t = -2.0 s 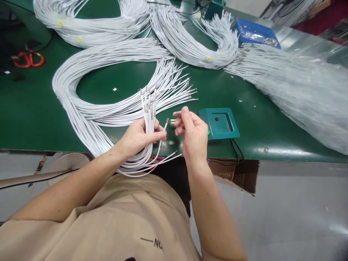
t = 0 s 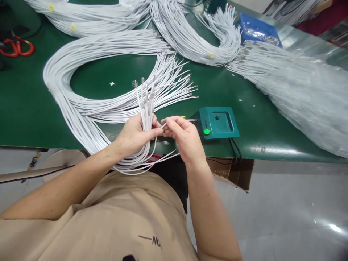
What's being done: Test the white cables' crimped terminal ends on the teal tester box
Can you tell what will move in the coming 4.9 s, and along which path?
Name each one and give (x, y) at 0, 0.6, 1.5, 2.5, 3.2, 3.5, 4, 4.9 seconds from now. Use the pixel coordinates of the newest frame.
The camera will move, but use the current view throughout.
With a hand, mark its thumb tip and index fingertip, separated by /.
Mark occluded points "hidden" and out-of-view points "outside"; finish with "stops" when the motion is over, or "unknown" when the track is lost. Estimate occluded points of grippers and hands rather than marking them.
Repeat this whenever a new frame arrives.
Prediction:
bundle of white cables with crimped terminals: (146, 118) (146, 119) (155, 116) (159, 117) (150, 119) (150, 124) (142, 116) (145, 122)
left hand: (163, 131)/(156, 127) (160, 128)/(157, 128) (169, 127)/(172, 114) (171, 128)/(170, 117) (165, 126)/(165, 123) (166, 130)/(163, 132) (161, 118)/(160, 120) (165, 132)/(155, 130)
right hand: (168, 117)/(163, 121) (167, 126)/(165, 121) (183, 118)/(182, 113) (185, 119)/(182, 117) (155, 153)/(157, 159) (167, 113)/(167, 119) (161, 127)/(163, 132) (179, 115)/(172, 121)

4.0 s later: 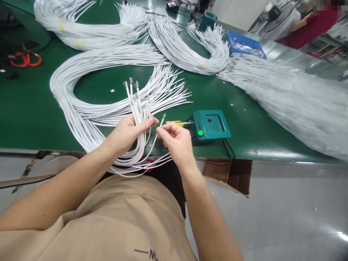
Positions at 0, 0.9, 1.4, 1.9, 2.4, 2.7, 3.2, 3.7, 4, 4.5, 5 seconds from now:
bundle of white cables with crimped terminals: (140, 117) (143, 123) (143, 123) (145, 125) (144, 123) (144, 123) (147, 124) (153, 120) (155, 121) (156, 123) (150, 122)
left hand: (157, 119)/(156, 122) (161, 132)/(152, 130) (161, 133)/(152, 130) (164, 135)/(152, 131) (163, 133)/(152, 129) (159, 132)/(152, 130) (163, 134)/(162, 123) (168, 128)/(168, 116) (168, 129)/(166, 118) (166, 131)/(166, 123) (163, 131)/(161, 125)
right hand: (157, 127)/(159, 133) (173, 116)/(167, 122) (165, 123)/(162, 125) (165, 115)/(163, 123) (166, 123)/(164, 122) (167, 127)/(167, 129) (168, 123)/(164, 128) (181, 119)/(179, 118) (184, 123)/(181, 125) (183, 119)/(179, 119) (152, 149)/(147, 151)

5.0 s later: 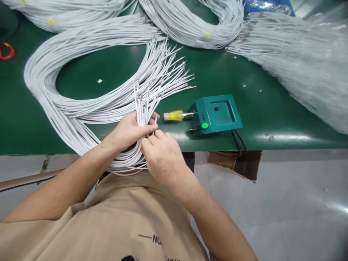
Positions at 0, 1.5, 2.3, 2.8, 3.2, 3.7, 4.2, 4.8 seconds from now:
bundle of white cables with crimped terminals: (144, 117) (134, 123) (132, 122) (135, 121) (140, 115) (148, 114) (152, 116) (144, 116)
left hand: (159, 127)/(158, 118) (162, 129)/(145, 129) (159, 128)/(143, 128) (160, 126)/(150, 123) (159, 123)/(164, 110) (165, 119)/(163, 109) (165, 124)/(164, 112) (160, 121)/(159, 114)
right hand: (148, 148)/(144, 150) (170, 104)/(156, 113) (164, 121)/(161, 120) (161, 117)/(158, 121) (164, 117)/(164, 122) (185, 116)/(179, 115) (187, 113)/(182, 117) (150, 144)/(146, 147)

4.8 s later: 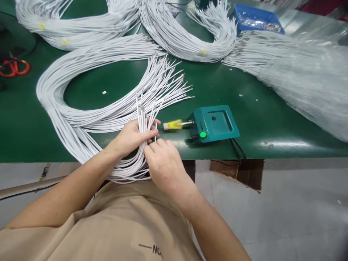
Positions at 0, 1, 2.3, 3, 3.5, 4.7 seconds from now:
bundle of white cables with crimped terminals: (144, 125) (137, 131) (138, 132) (140, 131) (145, 125) (147, 126)
left hand: (159, 131)/(159, 124) (159, 140)/(150, 134) (160, 139)/(147, 137) (159, 139)/(164, 124) (164, 130)/(163, 119) (163, 132)/(161, 122)
right hand: (150, 152)/(146, 155) (154, 131)/(157, 134) (163, 133)/(165, 139) (163, 133)/(161, 137) (184, 122)/(179, 123) (166, 129)/(163, 129)

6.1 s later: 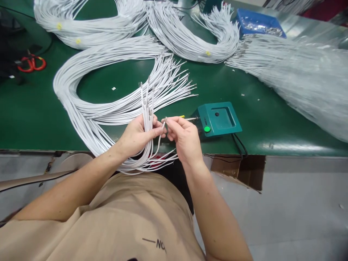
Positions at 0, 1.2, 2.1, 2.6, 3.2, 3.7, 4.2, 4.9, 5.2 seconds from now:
bundle of white cables with crimped terminals: (148, 122) (151, 124) (158, 119) (159, 121) (156, 119) (155, 123) (153, 124) stops
left hand: (168, 130)/(156, 125) (167, 129)/(170, 116) (172, 125)/(169, 117) (170, 127)/(169, 118) (169, 126)/(168, 122) (172, 135)/(169, 127) (171, 135)/(163, 131) (173, 131)/(159, 129) (172, 132)/(158, 130)
right hand: (167, 119)/(165, 125) (171, 122)/(168, 127) (188, 119)/(182, 118) (186, 117)/(179, 115) (160, 148)/(158, 152) (175, 116)/(177, 115) (164, 122)/(168, 120) (178, 114)/(172, 116) (172, 120)/(171, 124)

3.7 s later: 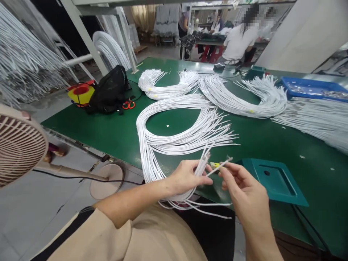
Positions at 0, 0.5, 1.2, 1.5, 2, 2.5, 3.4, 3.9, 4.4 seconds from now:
left hand: (215, 184)/(211, 173) (215, 183)/(206, 176) (217, 179)/(202, 173) (216, 180)/(202, 174) (211, 179)/(199, 174) (210, 178)/(200, 174) (209, 173)/(211, 165) (212, 171)/(210, 162) (213, 173)/(209, 164)
right hand: (223, 168)/(222, 166) (212, 169)/(213, 168) (223, 166)/(217, 165) (217, 169)/(215, 172) (216, 174)/(213, 175) (226, 166)/(207, 169) (213, 174)/(208, 172) (230, 172)/(226, 172) (229, 168)/(224, 164)

